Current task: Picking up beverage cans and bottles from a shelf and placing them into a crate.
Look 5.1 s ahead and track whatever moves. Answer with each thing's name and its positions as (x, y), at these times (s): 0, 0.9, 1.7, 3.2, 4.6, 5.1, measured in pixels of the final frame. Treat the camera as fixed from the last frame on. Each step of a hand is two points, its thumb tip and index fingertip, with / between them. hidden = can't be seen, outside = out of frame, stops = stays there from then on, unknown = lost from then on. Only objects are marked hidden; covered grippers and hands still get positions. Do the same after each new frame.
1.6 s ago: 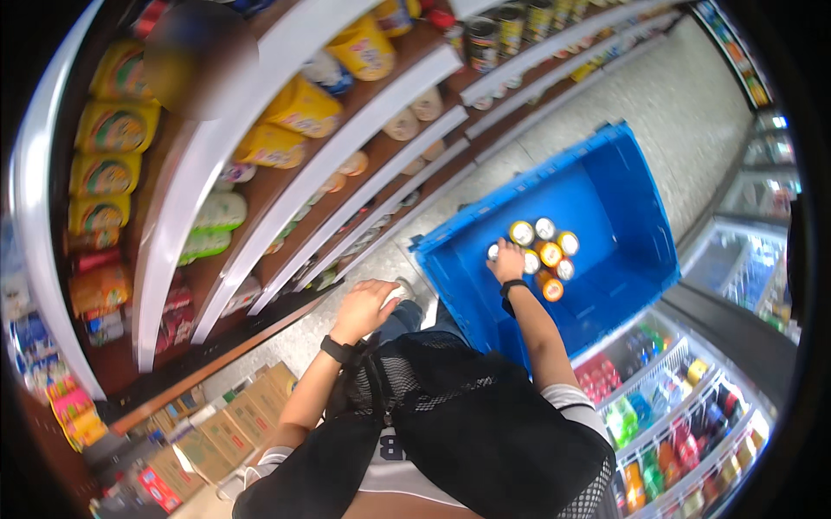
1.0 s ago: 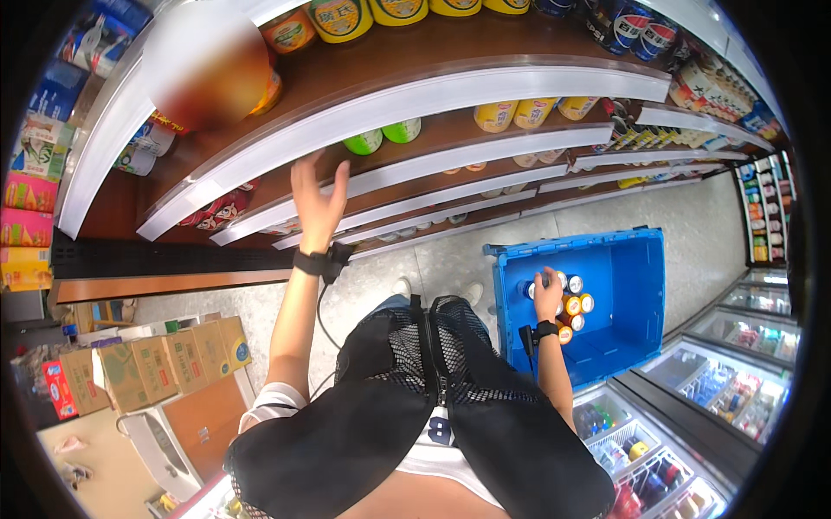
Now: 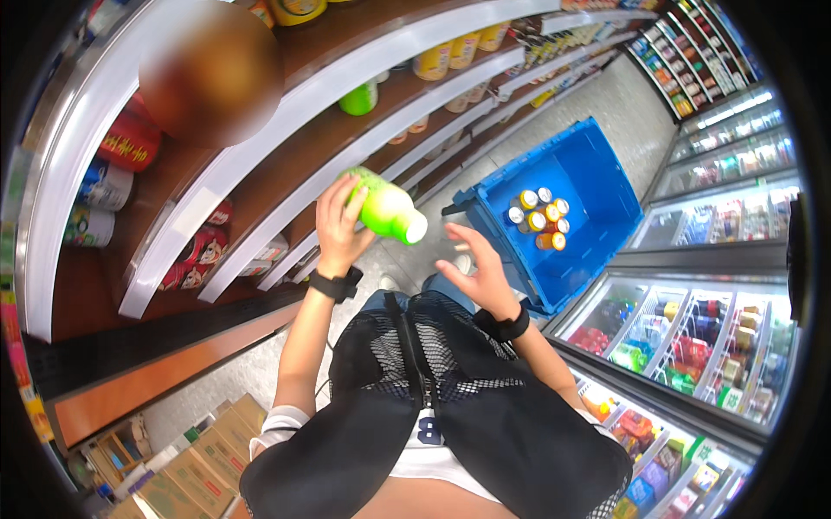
green bottle with white cap: (383, 208) (501, 245) (505, 268) (534, 242) stops
red drink can: hidden hidden hidden (323, 234) (518, 181) (509, 193)
left hand: (375, 215)/(367, 188) (475, 262)/(496, 230) (404, 268)/(399, 262) (350, 233)/(308, 219) (376, 293)/(371, 279) (277, 339)/(267, 337)
right hand: (442, 264)/(449, 230) (493, 268)/(510, 249) (496, 276)/(513, 269) (476, 246)/(475, 221) (484, 210)/(500, 200) (494, 211)/(509, 204)

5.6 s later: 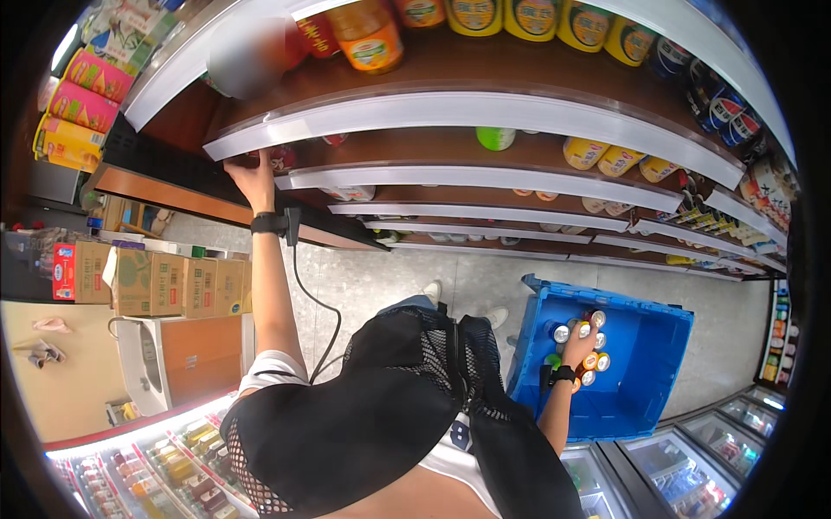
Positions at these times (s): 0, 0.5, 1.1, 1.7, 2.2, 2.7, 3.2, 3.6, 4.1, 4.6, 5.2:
red drink can: (244, 161) (282, 140) (422, 217) (543, 310) (585, 368) (568, 375) (591, 375) (598, 365) stops
red drink can: hidden hidden hidden hidden hidden hidden hidden (275, 155) (360, 188) (491, 299) (555, 316)
left hand: (265, 144)/(232, 149) (312, 127)/(292, 116) (418, 239)/(441, 204) (484, 308)/(516, 296) (404, 241)/(411, 232) (353, 248)/(356, 238) (316, 201)/(311, 192) (295, 141)/(258, 141) (384, 211)/(372, 171) (458, 318)/(516, 289) (455, 288)/(468, 272)
right hand: (579, 324)/(590, 320) (567, 329)/(578, 323) (486, 308)/(512, 287) (497, 326)/(527, 318) (565, 367)/(577, 380) (549, 372)/(562, 382) (584, 369)/(594, 373) (575, 335)/(586, 331) (491, 316)/(503, 303) (454, 315)/(491, 300) (523, 326)/(548, 324)

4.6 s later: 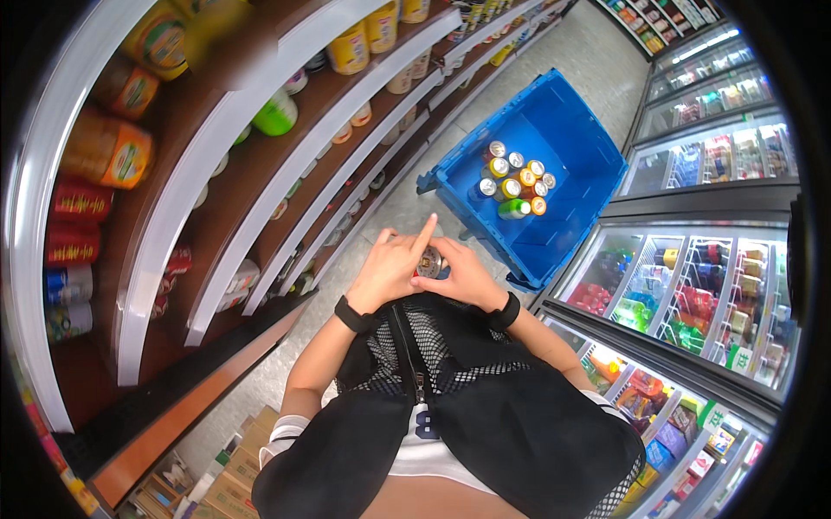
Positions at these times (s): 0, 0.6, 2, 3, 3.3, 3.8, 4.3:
red drink can: (430, 262) (481, 196) (477, 175) stops
red cola can: hidden hidden (181, 291) (420, 239) (479, 185) (503, 158) (496, 168)
left hand: (420, 279)/(431, 213) (391, 264)/(385, 243) (189, 257)/(172, 262) (397, 249)/(410, 217) (365, 229)/(363, 211) (246, 289)/(239, 280) (202, 357)/(179, 358)
right hand: (416, 283)/(424, 241) (464, 223)/(478, 199) (481, 193)/(484, 177) (426, 256)/(436, 217) (469, 214)/(488, 192) (492, 179)/(505, 163) (490, 189)/(501, 166)

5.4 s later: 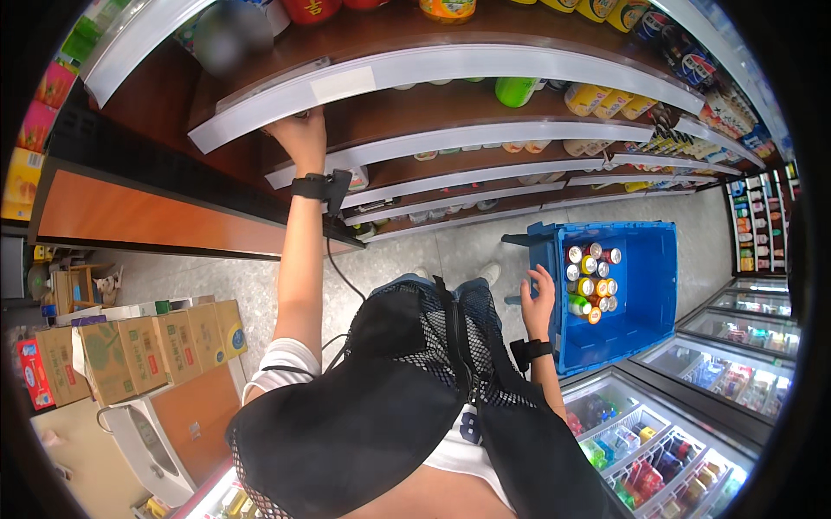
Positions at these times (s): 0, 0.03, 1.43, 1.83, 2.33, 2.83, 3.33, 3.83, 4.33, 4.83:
red drink can: hidden hidden hidden (378, 104) (522, 235) (527, 296) (496, 303) (562, 283) stops
red drink can: hidden hidden hidden hidden hidden (522, 210) (487, 228) (558, 224) (599, 251) (602, 270)
left hand: (321, 101)/(291, 91) (323, 97)/(289, 88) (331, 82)/(314, 77) (349, 129)/(332, 88) (453, 256)/(487, 199) (469, 215)/(459, 189) (426, 239)/(414, 211) (468, 267)/(484, 219) (498, 299)/(545, 264) (506, 272)/(517, 243)
right hand: (526, 286)/(533, 275) (524, 284)/(530, 273) (507, 277)/(510, 269) (503, 269)/(508, 260) (483, 265)/(513, 230) (503, 308)/(526, 297) (475, 313)/(491, 301) (484, 275)/(495, 262) (499, 284)/(514, 262) (566, 288)/(575, 288)

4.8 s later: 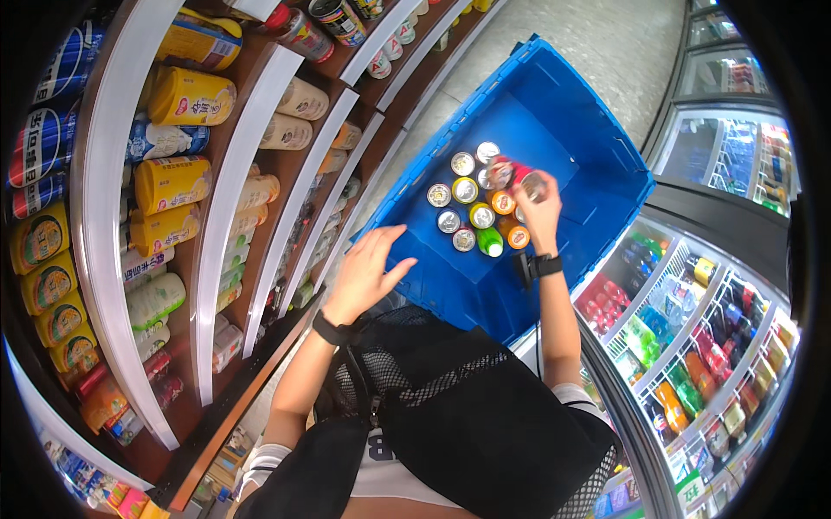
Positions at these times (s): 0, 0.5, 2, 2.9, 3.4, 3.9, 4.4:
red drink can: (517, 179) (514, 162) stops
white plastic bottle: (161, 329) (161, 329) (161, 329) (178, 244) (214, 350) (352, 314) (449, 224)
left hand: (413, 264)/(401, 230) (358, 307)/(345, 289) (344, 196)/(338, 189) (175, 174)/(163, 176) (250, 257)/(205, 274) (367, 270)/(356, 246) (418, 266)/(418, 243)
right hand: (512, 187)/(527, 173) (509, 172)/(519, 149) (354, 446)/(347, 438) (339, 433)/(335, 427) (327, 350)/(309, 341) (381, 284)/(380, 251) (458, 226)/(471, 203)

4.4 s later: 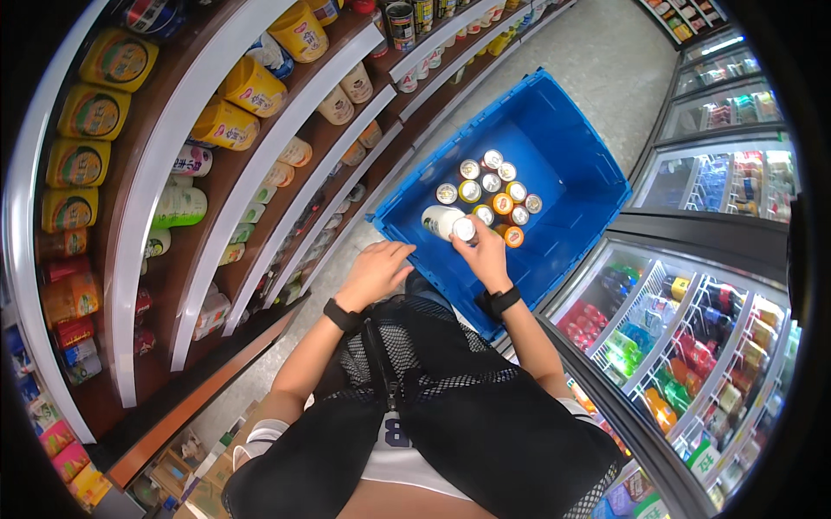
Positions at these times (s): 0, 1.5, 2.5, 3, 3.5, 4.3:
white plastic bottle: (448, 223) (430, 212) stops
green bottle with white cap: (179, 205) (214, 180) (467, 247) (529, 229) (527, 235) hidden
left hand: (411, 270)/(413, 247) (259, 150)/(214, 147) (433, 252)/(445, 227) (334, 250)/(332, 239) (312, 282)/(307, 273) (189, 240)/(178, 238)
right hand: (451, 237)/(464, 218) (445, 219)/(448, 207) (480, 258)/(500, 246) (535, 237)/(549, 236) (527, 235)/(539, 239) (550, 186)/(555, 181)

